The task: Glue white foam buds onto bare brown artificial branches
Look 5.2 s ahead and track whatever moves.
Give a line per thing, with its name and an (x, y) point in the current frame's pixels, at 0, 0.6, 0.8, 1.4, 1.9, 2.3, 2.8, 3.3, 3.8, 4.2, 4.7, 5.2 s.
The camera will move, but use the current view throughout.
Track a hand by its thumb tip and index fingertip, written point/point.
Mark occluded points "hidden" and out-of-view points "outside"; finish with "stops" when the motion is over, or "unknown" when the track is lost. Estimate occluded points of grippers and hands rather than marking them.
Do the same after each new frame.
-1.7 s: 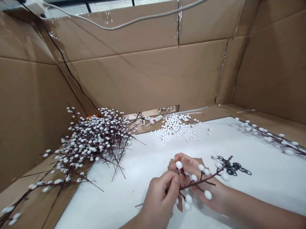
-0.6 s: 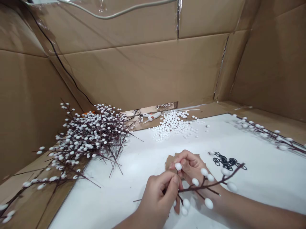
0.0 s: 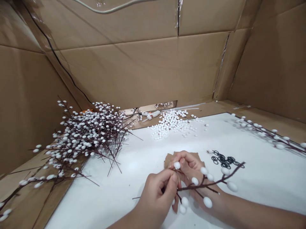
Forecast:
brown branch with white buds: (186, 188) (187, 189) (186, 188) (184, 184) (175, 165) (174, 159) (158, 171) (158, 198) (161, 203) (162, 200) stops
white foam bud: (177, 165) (177, 167) (178, 168) (177, 166) (176, 156) hidden hidden hidden hidden hidden hidden hidden
white foam bud: hidden hidden hidden hidden hidden hidden (185, 163) (178, 151) (173, 161) (174, 166) stops
white foam bud: hidden hidden hidden hidden hidden hidden (192, 170) (188, 164) hidden hidden hidden hidden
left hand: (179, 173)/(177, 194) (180, 174)/(176, 195) (180, 173)/(177, 192) (180, 169)/(176, 188) (174, 158)/(177, 174) (178, 168)/(171, 149) (174, 150)/(167, 159) (175, 178)/(166, 192) (170, 182)/(167, 197) (169, 182)/(170, 195) stops
right hand: (179, 158)/(175, 166) (179, 160)/(175, 168) (181, 160)/(176, 168) (181, 159)/(176, 167) (178, 152)/(178, 158) (182, 152)/(183, 152) (183, 145)/(175, 149) (177, 149)/(180, 146) (177, 154)/(168, 151) (178, 156)/(174, 162) (173, 167)/(173, 165) (175, 165)/(177, 166)

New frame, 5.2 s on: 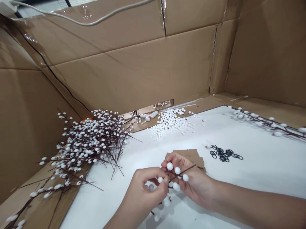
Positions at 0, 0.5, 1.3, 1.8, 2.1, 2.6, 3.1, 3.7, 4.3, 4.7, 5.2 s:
brown branch with white buds: (160, 197) (161, 195) (162, 196) (162, 195) (160, 195) (163, 174) (154, 157) (163, 185) (155, 208) stops
white foam bud: (170, 166) (170, 166) (171, 169) (171, 169) (169, 169) (171, 160) hidden hidden hidden hidden hidden
white foam bud: hidden hidden hidden hidden hidden hidden (186, 160) hidden hidden (180, 151) (177, 159)
left hand: (167, 179)/(168, 192) (169, 178)/(172, 190) (169, 177)/(174, 190) (171, 174)/(173, 186) (169, 174)/(173, 186) (175, 176)/(173, 154) (163, 151)/(168, 150) (179, 156)/(177, 161) (158, 148)/(144, 139) (172, 158)/(176, 151) (173, 161)/(180, 160)
right hand: (169, 163)/(171, 165) (168, 161)/(170, 167) (170, 169)/(175, 171) (168, 169)/(176, 171) (166, 171)/(173, 170) (171, 157)/(172, 156) (178, 138)/(173, 144) (214, 123)/(229, 147) (194, 119)/(200, 136) (181, 130)/(174, 133) (183, 132)/(168, 135)

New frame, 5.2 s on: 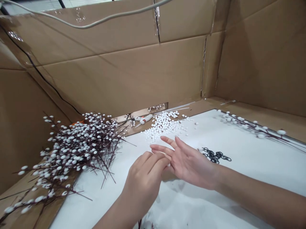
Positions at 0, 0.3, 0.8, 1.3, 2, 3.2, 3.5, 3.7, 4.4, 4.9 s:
white foam bud: (169, 164) (166, 168) (162, 175) (174, 183) (176, 185) (173, 191) (170, 192) (168, 192) (169, 185) (162, 174)
left hand: (165, 166)/(172, 165) (166, 199)/(176, 191) (161, 177)/(161, 175) (173, 186)/(171, 183) (178, 184)/(173, 183) (175, 189)/(169, 188) (170, 191)/(166, 189) (169, 193)/(164, 190) (170, 184)/(165, 184) (161, 172)/(161, 174)
right hand: (175, 136)/(160, 139) (168, 152)/(163, 154) (181, 204)/(183, 208) (181, 222)/(189, 224) outside (195, 228)/(196, 224) outside/(196, 227) outside/(197, 226) outside outside/(191, 226)

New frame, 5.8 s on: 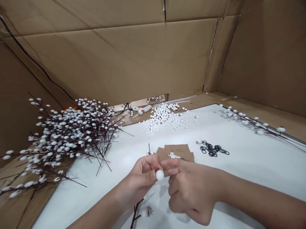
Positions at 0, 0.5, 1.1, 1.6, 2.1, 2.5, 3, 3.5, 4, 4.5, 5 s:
brown branch with white buds: (137, 206) (137, 206) (127, 215) outside (136, 212) (154, 192) (161, 197) (161, 196) (161, 195) stops
white foam bud: (160, 175) (135, 140) (124, 138) (123, 140) (126, 142) (135, 148) (138, 153) stops
left hand: (161, 175)/(159, 173) (136, 140)/(134, 143) (126, 139)/(123, 139) (124, 140)/(123, 140) (127, 143)/(126, 144) (137, 150)/(137, 150) (141, 156)/(138, 154) (142, 154)/(139, 155) (142, 153)/(141, 155) stops
right hand: (183, 202)/(189, 205) (165, 149)/(159, 151) (143, 156)/(146, 157) (134, 162)/(134, 162) (133, 159)/(137, 163) (141, 155)/(147, 162) (146, 161)/(151, 163) (146, 161)/(150, 164) (146, 160)/(150, 163) (146, 158)/(149, 162) (144, 159)/(149, 163)

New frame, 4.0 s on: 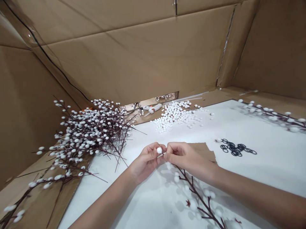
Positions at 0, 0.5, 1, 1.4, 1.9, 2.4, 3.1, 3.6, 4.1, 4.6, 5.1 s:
brown branch with white buds: (197, 194) (197, 193) (195, 193) (195, 192) (192, 192) (190, 193) (184, 191) (182, 184) (181, 189) (182, 190) (180, 199)
left hand: (162, 151)/(160, 153) (162, 150)/(160, 153) (162, 149)/(161, 153) (163, 149)/(160, 154) (164, 149)/(161, 154) (163, 149)/(161, 153) (163, 149)/(160, 153) (162, 148)/(160, 151) (161, 147)/(159, 150) (162, 149)/(159, 152) (157, 144)/(154, 149)
right hand: (167, 158)/(171, 160) (166, 156)/(170, 160) (165, 156)/(170, 161) (164, 153)/(170, 159) (164, 152)/(170, 158) (164, 152)/(169, 159) (164, 156)/(170, 166) (163, 153)/(167, 162) (163, 154)/(164, 163) (165, 153)/(165, 164) (163, 150)/(159, 154)

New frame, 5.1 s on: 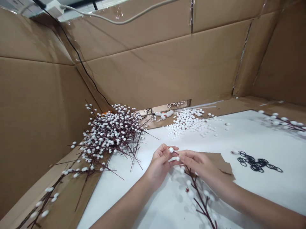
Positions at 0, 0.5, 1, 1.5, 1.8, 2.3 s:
brown branch with white buds: (199, 195) (183, 202) (189, 206) outside outside outside
white foam bud: (171, 150) (155, 142) (154, 148) (270, 79) hidden hidden
left hand: (172, 148)/(169, 153) (156, 141)/(157, 143) (151, 139)/(155, 141) (153, 143)/(158, 143) stops
right hand: (178, 154)/(174, 159) (176, 171)/(172, 167) (180, 192)/(174, 182) outside/(295, 115) outside outside

